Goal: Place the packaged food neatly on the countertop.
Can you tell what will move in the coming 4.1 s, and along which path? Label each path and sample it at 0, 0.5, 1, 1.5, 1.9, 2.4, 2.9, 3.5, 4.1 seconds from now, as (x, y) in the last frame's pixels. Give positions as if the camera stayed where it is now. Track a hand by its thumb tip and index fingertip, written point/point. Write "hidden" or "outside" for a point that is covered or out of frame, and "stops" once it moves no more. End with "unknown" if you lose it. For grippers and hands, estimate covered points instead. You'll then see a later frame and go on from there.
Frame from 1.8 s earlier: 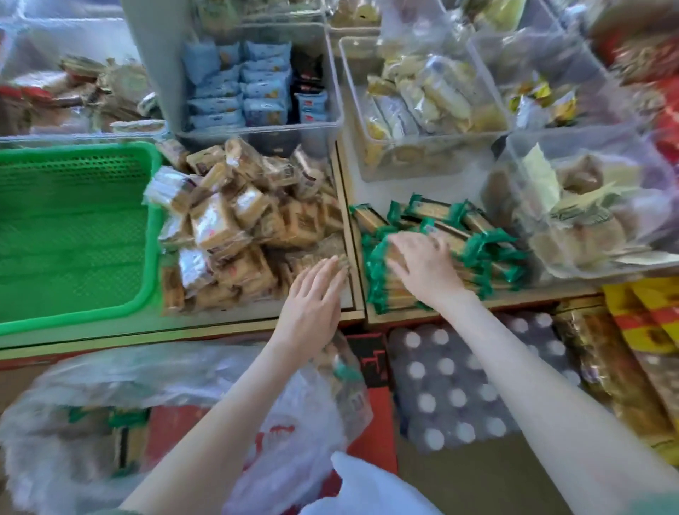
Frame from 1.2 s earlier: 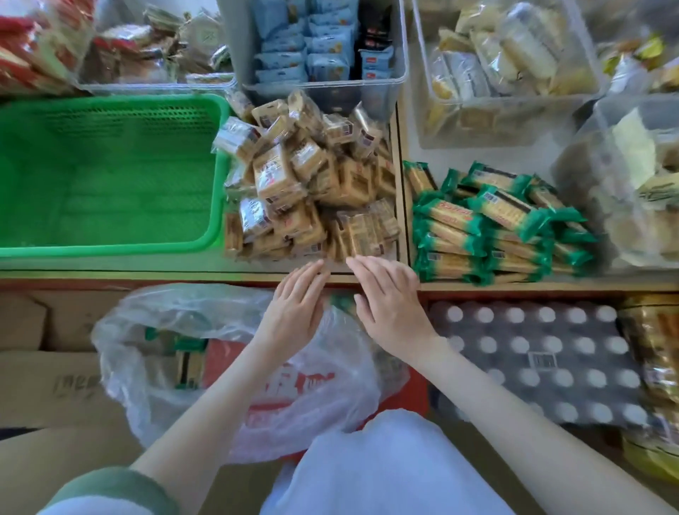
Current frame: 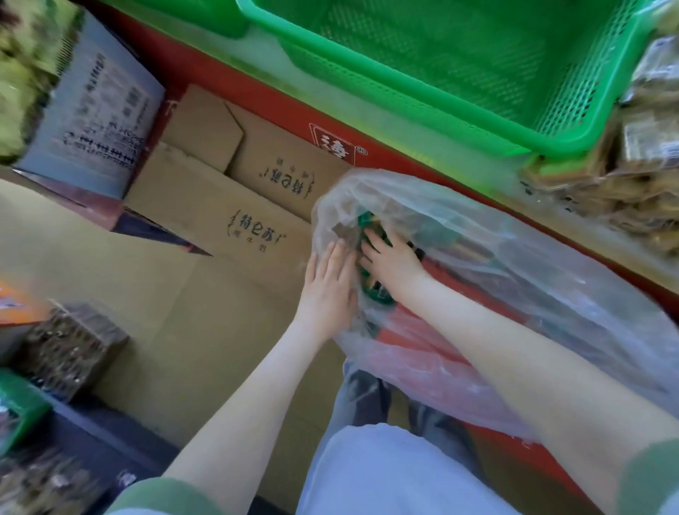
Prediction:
translucent plastic bag: (488, 308) (505, 320) (486, 324) (486, 324) (486, 324) (486, 324) (536, 341) (562, 332) (544, 331)
green-ended cracker packet: (376, 260) (416, 271) outside outside outside stops
clear-wrapped biscuit packet: hidden hidden hidden hidden hidden hidden hidden (678, 385) (614, 380)
left hand: (349, 288)/(347, 247) (391, 267)/(400, 242) outside outside (653, 304)/(618, 276) (550, 381)/(576, 330) (606, 398)/(660, 365) (673, 358)/outside (618, 355)/(639, 332)
right hand: (377, 276)/(356, 244) (437, 273)/(429, 276) outside outside outside (589, 425)/(625, 367) outside/(671, 449) (672, 410)/outside (621, 386)/(644, 367)

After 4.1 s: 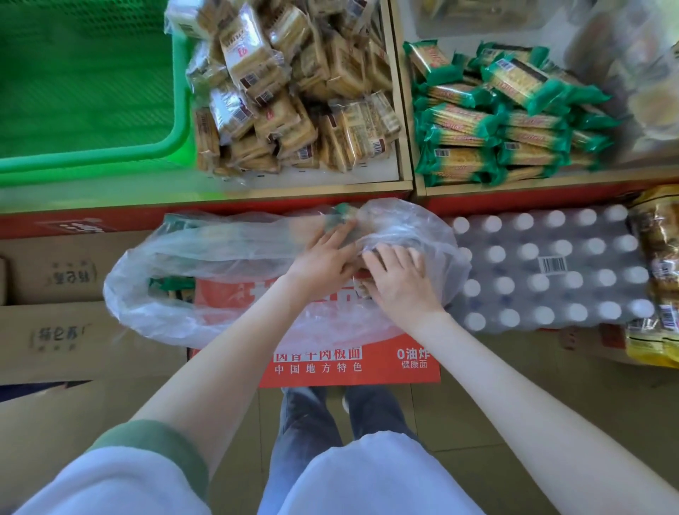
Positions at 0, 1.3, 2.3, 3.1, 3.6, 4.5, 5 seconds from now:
translucent plastic bag: (286, 276) (238, 279) (299, 275) (287, 275) (287, 270) (300, 287) (300, 287)
clear-wrapped biscuit packet: (367, 278) (250, 1) (216, 28) stops
clear-wrapped biscuit packet: hidden (346, 260) (346, 260) (384, 266) (391, 184) outside (261, 9)
left hand: (355, 259)/(365, 233) (216, 177)/(194, 106) (294, 270)/(319, 230) (377, 227)/(398, 204) (319, 165)/(328, 153) (191, 131)/(163, 57) (77, 131)/(42, 97)
right hand: (368, 281)/(371, 257) (244, 32)/outside (386, 284)/(400, 228) (379, 294)/(386, 273) (398, 213)/(401, 166) (240, 13)/outside (137, 96)/(80, 22)

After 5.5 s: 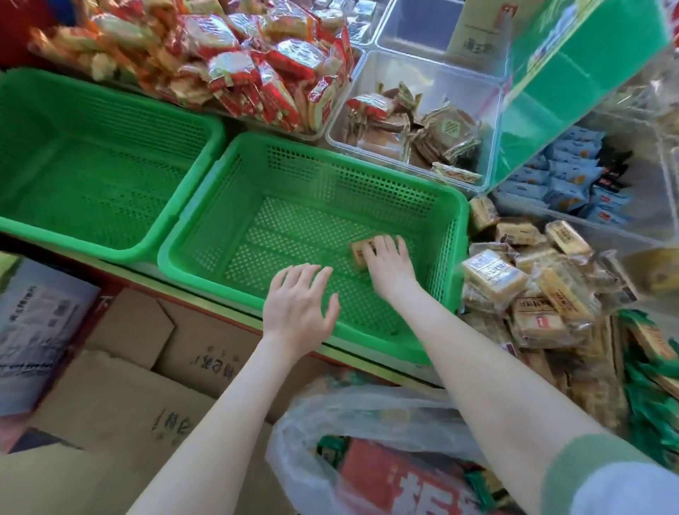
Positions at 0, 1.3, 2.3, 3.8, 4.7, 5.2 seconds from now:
clear-wrapped biscuit packet: (368, 253) (595, 364) (634, 396) (603, 338) (608, 341) (608, 341)
clear-wrapped biscuit packet: outside outside outside (595, 344) (625, 420) (608, 443)
left hand: (333, 293)/(322, 275) (550, 437)/(541, 394) outside (556, 385)/(563, 329) (509, 405)/(539, 359) (506, 456)/(511, 418)
right hand: (381, 275)/(366, 240) (624, 409)/(637, 377) outside (630, 359)/(628, 332) (626, 451)/(622, 424) (615, 486)/(622, 420)

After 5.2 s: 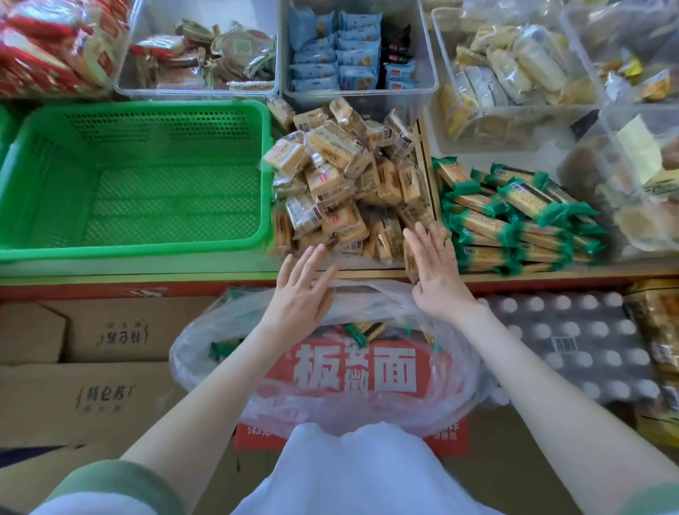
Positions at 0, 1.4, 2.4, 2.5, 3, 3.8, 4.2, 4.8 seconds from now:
translucent plastic bag: (331, 359) (331, 359) (342, 358) (337, 359) (334, 352) (340, 344) (356, 344) (349, 348)
clear-wrapped biscuit packet: (416, 255) hidden (434, 246) stops
green-ended cracker packet: hidden (553, 219) (536, 206) stops
left hand: (332, 289)/(334, 263) (456, 249)/(460, 226) (383, 321)/(393, 296) (363, 333)/(383, 301) (360, 335)/(386, 297) (405, 335)/(415, 301) (349, 379)/(332, 341) (225, 367)/(217, 338)
right hand: (422, 281)/(405, 230) (538, 228)/(571, 203) (416, 352)/(399, 343) (427, 349)/(405, 323) (424, 334)/(419, 304) (449, 354)/(442, 314) (397, 356)/(389, 333) (261, 343)/(212, 316)

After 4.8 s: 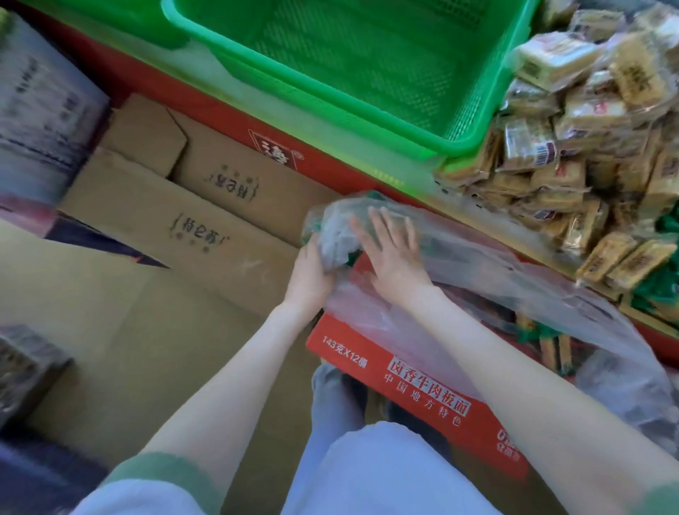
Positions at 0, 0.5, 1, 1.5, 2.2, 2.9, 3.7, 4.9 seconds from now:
translucent plastic bag: (477, 319) (492, 322) (574, 401) (587, 391) (528, 337) (511, 334) (539, 359) (529, 346)
green-ended cracker packet: hidden hidden hidden hidden (467, 300) (465, 306) outside hidden
green-ended cracker packet: hidden hidden hidden hidden (428, 306) (428, 306) (428, 306) (408, 296)
left hand: (333, 268)/(335, 234) (335, 309)/(375, 276) (485, 390)/(553, 354) (383, 333)/(395, 267) (407, 319)/(400, 245) (417, 322)/(430, 271) (663, 328)/outside (403, 322)/(403, 268)
right hand: (377, 263)/(356, 210) (445, 293)/(399, 255) (649, 388)/(605, 355) (533, 366)/(557, 335) (483, 279)/(439, 247) (476, 345)/(476, 302) outside (415, 342)/(410, 312)

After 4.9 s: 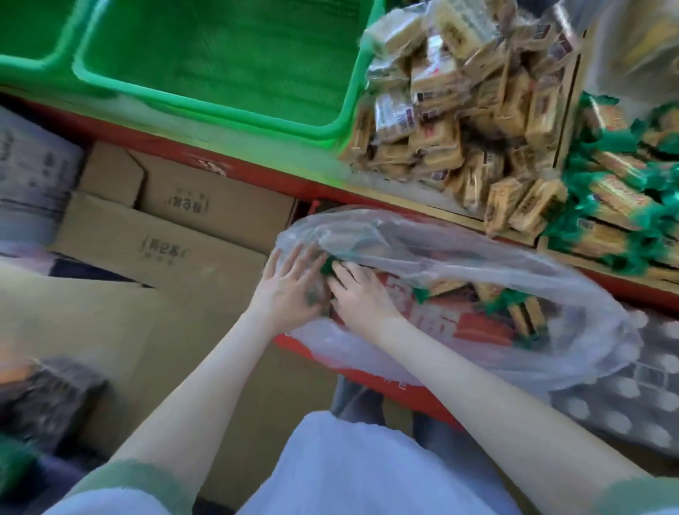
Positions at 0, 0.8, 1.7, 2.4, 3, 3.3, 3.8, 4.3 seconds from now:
translucent plastic bag: (451, 303) (447, 298) (449, 314) (443, 310) (438, 311) (438, 311) (444, 305) (439, 311)
green-ended cracker packet: (335, 274) (390, 283) outside outside stops
green-ended cracker packet: (527, 316) (527, 316) (527, 316) (513, 312) outside outside stops
green-ended cracker packet: hidden hidden hidden hidden hidden (522, 300) (493, 292) (505, 319)
left hand: (327, 298)/(322, 249) (344, 279)/(349, 240) (529, 271)/(551, 234) (453, 293)/(504, 263) (566, 293)/(573, 257) (528, 276)/(554, 249) (446, 275)/(478, 262) (451, 277)/(497, 253)
right hand: (346, 315)/(337, 288) (406, 317)/(386, 279) outside (521, 337)/(506, 287) outside outside (483, 310)/(483, 274) (516, 347)/(504, 301)

